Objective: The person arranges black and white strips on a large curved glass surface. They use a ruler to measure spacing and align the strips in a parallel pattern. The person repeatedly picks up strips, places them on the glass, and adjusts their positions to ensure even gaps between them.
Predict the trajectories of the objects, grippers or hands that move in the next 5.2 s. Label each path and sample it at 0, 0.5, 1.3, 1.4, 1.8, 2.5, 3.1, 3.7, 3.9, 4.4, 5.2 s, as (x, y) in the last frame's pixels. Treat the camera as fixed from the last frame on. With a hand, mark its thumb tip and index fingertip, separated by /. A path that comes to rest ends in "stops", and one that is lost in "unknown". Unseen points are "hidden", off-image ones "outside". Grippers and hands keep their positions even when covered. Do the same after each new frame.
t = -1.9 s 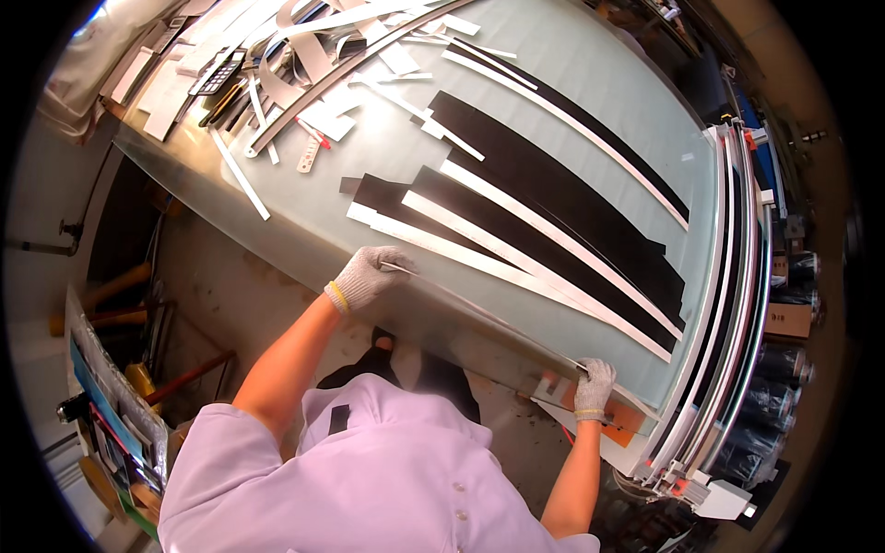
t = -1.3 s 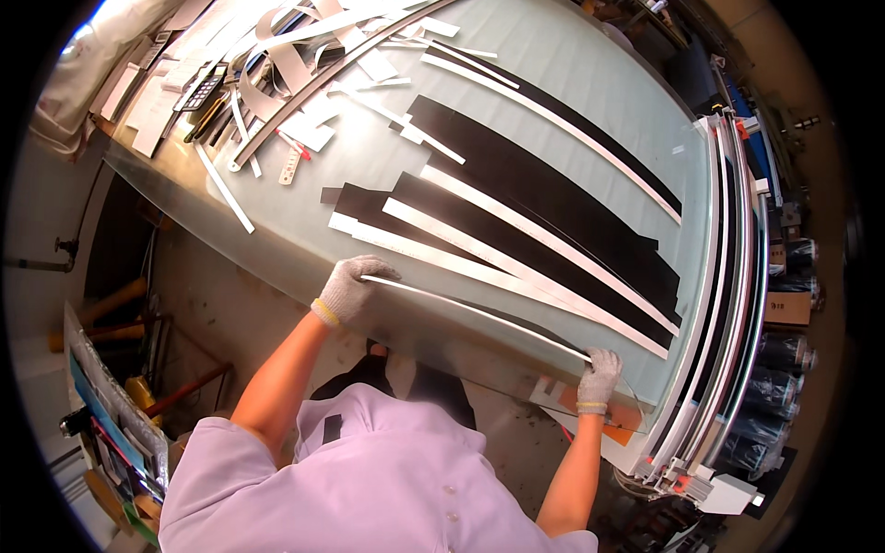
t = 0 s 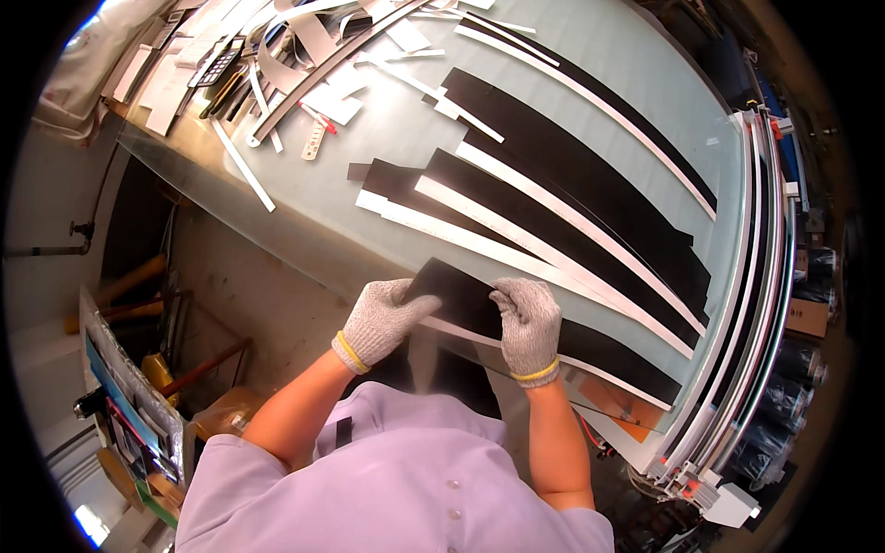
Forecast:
stack of black strips with white edge: (564, 343) (570, 339) (571, 340) (572, 339) (576, 338) (570, 327) (579, 335) (531, 328) stops
left hand: (435, 302)/(433, 298) (443, 317)/(445, 305) (440, 317)/(443, 307) (440, 318)/(444, 308) (442, 320)/(447, 308) (458, 308)/(456, 282) (446, 321)/(442, 280) (450, 322)/(452, 280) (465, 321)/(465, 269) (480, 310)/(474, 263) (485, 309)/(475, 269)
right hand: (495, 295)/(496, 289) (497, 316)/(494, 294) (494, 318)/(495, 300) (491, 314)/(497, 300) (497, 299)/(493, 276) (492, 272)/(488, 260) (486, 258)/(478, 250) (486, 254)/(472, 247) (490, 252)/(476, 246) (493, 244)/(478, 242) (493, 244)/(479, 247)

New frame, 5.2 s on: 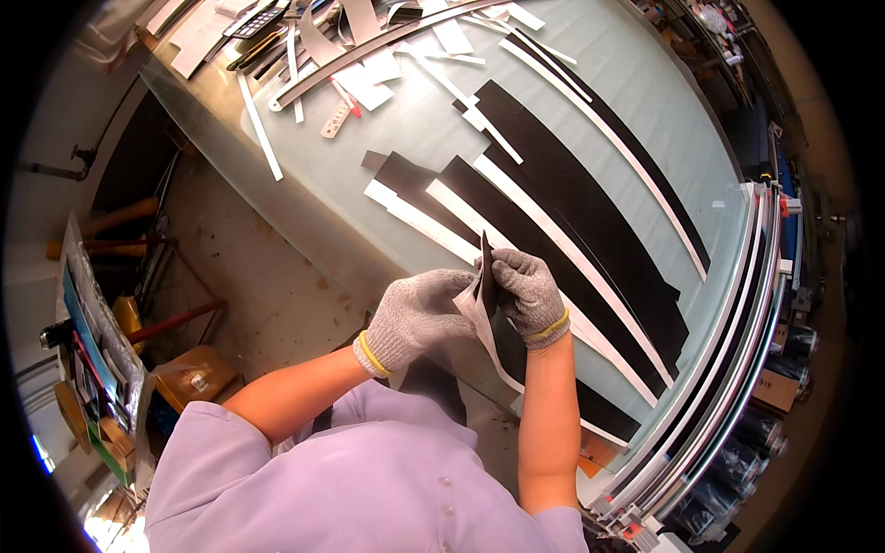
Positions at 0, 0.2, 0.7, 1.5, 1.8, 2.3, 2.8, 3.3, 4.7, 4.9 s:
stack of black strips with white edge: (513, 355) (513, 355) (509, 356) (511, 358) (513, 358) (511, 357) (509, 344) (542, 349) (470, 327) (468, 327)
right hand: (494, 263)/(479, 261) (495, 263)/(479, 262) (494, 265)/(478, 257) (496, 270)/(478, 265) (497, 270)/(480, 268) (499, 268)/(484, 267) (492, 260)/(485, 250) (472, 265)/(471, 255) (447, 283)/(448, 284) (450, 293)/(454, 292)

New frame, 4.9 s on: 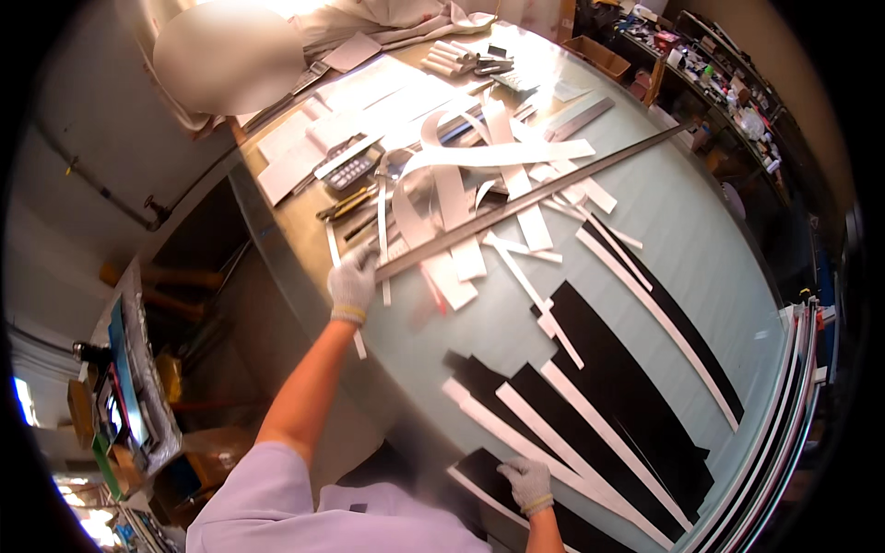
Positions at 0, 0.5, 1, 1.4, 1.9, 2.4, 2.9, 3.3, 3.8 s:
stack of black strips with white edge: (509, 498) (550, 520) (550, 523) (551, 514) (558, 508) (557, 510) (558, 511) (591, 516) (555, 468)
metal stapler with black tip: hidden hidden (442, 156) (323, 294) (457, 475) (473, 449) (464, 445) (415, 372) (415, 372)
left hand: (375, 259)/(376, 254) (440, 182)/(432, 183) (430, 172)/(429, 155) (321, 306)/(308, 298) (436, 478)/(448, 461) (465, 459)/(473, 435) (460, 455)/(459, 417) (461, 428)/(453, 386) (521, 414)/(526, 402)
right hand: (498, 470)/(502, 467) (499, 476)/(504, 474) (494, 473)/(499, 471) (498, 460)/(497, 459) (503, 434)/(504, 431) (493, 425)/(495, 421) (499, 430)/(500, 427) (544, 430)/(541, 422) (584, 519)/(593, 507)

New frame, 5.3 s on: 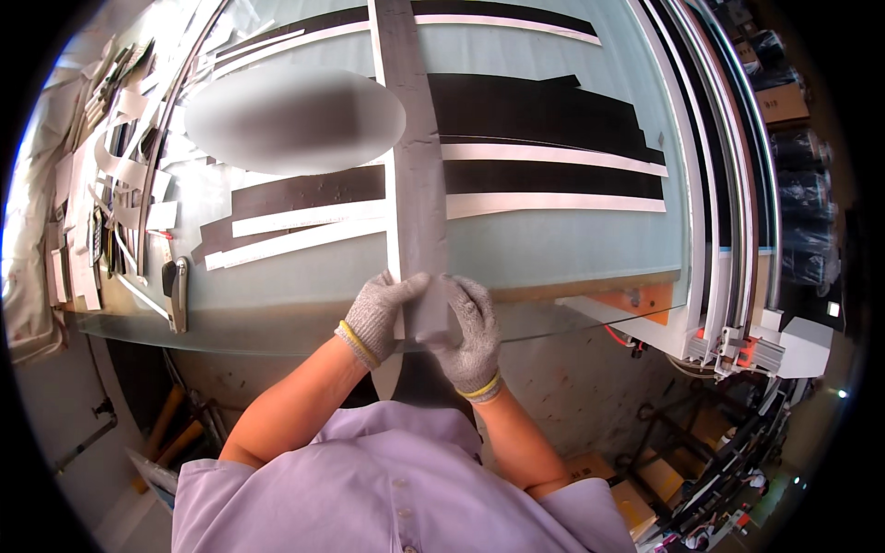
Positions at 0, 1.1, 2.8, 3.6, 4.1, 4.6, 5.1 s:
stack of black strips with white edge: (412, 138) (416, 154) (430, 121) (426, 129) (436, 127) (523, 187) (534, 183)
metal stapler with black tip: (177, 292) (177, 292) (267, 308) (455, 252) (381, 303) (481, 202) (483, 194)
left hand: (426, 276)/(432, 273) (423, 290)/(430, 278) (258, 306)/(264, 296) (428, 252)/(429, 207) (435, 274)/(420, 275) (459, 168)/(445, 181) (455, 161)/(439, 176)
right hand: (412, 335)/(446, 280) (397, 337)/(429, 287) (471, 286)/(478, 293) (454, 285)/(457, 288) (474, 294)/(484, 312) (561, 346)/(563, 351) (562, 344)/(561, 344)

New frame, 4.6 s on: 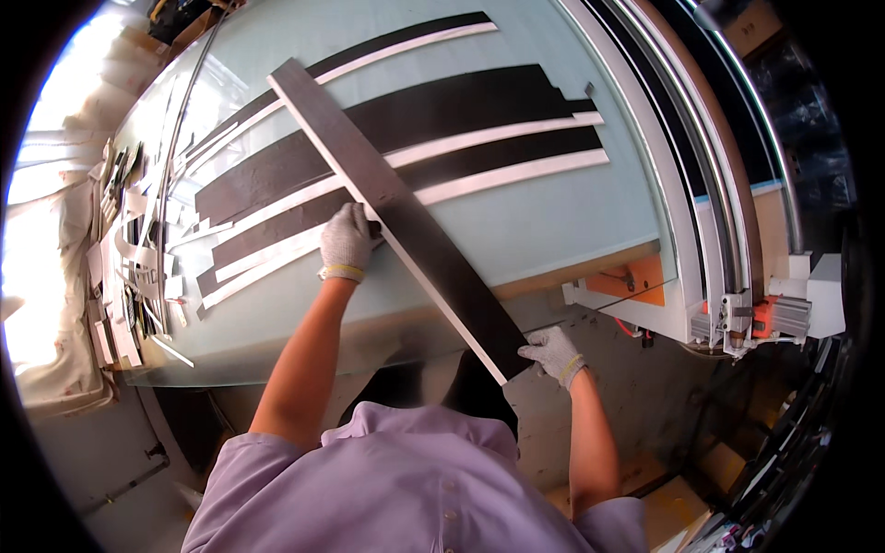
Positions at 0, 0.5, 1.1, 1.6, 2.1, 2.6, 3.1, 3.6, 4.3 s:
stack of black strips with white edge: (390, 210) (409, 200) (382, 192) (356, 186) (558, 94) (584, 57) (548, 100) (482, 2) (398, 5)
metal stapler with black tip: (368, 232) (380, 222) (348, 235) (189, 339) (183, 350) stops
long black strip with white edge: (429, 177) (429, 177) (429, 177) (429, 177) (429, 177) (429, 177) (429, 177) (429, 177) (360, 204)
left hand: (363, 204)/(361, 218) (363, 199)/(360, 214) (372, 205)/(362, 201) (196, 350)/(190, 350) (321, 296)/(300, 272) (330, 301)/(312, 278) (329, 298)/(312, 277) (327, 303)/(306, 282) (220, 350)/(194, 363)
right hand: (520, 351)/(526, 356) (521, 350)/(526, 349) (524, 347)/(522, 344) (534, 349)/(533, 336) (627, 337)/(627, 325) (677, 279)/(679, 264) (659, 300)/(655, 288) (633, 93)/(631, 91) (460, 190)/(441, 169)

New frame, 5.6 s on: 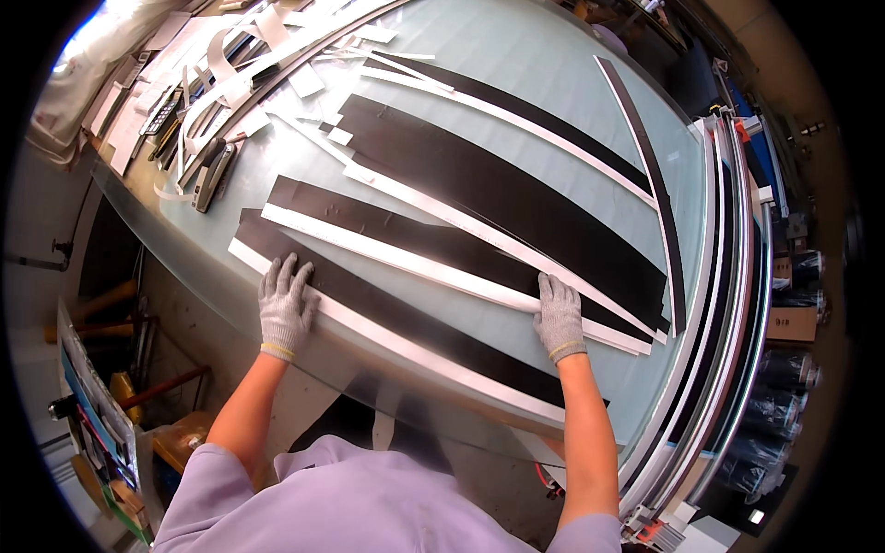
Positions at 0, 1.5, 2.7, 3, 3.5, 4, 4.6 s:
long black strip with white edge: (449, 268) (443, 294) (426, 283) stops
narrow black strip with white edge: (512, 242) (512, 242) (489, 252) (492, 255) (494, 254) (488, 253) (483, 265)
wide black strip with white tab: (519, 199) (519, 199) (500, 180) (502, 183) (486, 159) (515, 164) (534, 171)
left hand: (312, 297)/(308, 264) (328, 274)/(321, 245) (408, 221)/(402, 197) (408, 220)/(402, 196) (408, 219)/(402, 195) (405, 219)/(402, 191) (403, 213)/(397, 175)
right hand: (542, 309)/(544, 275) (536, 320)/(551, 301) (557, 246)/(573, 205) (560, 245)/(568, 210) (595, 212)/(594, 207) (598, 230)/(592, 208) (597, 238)/(596, 213)

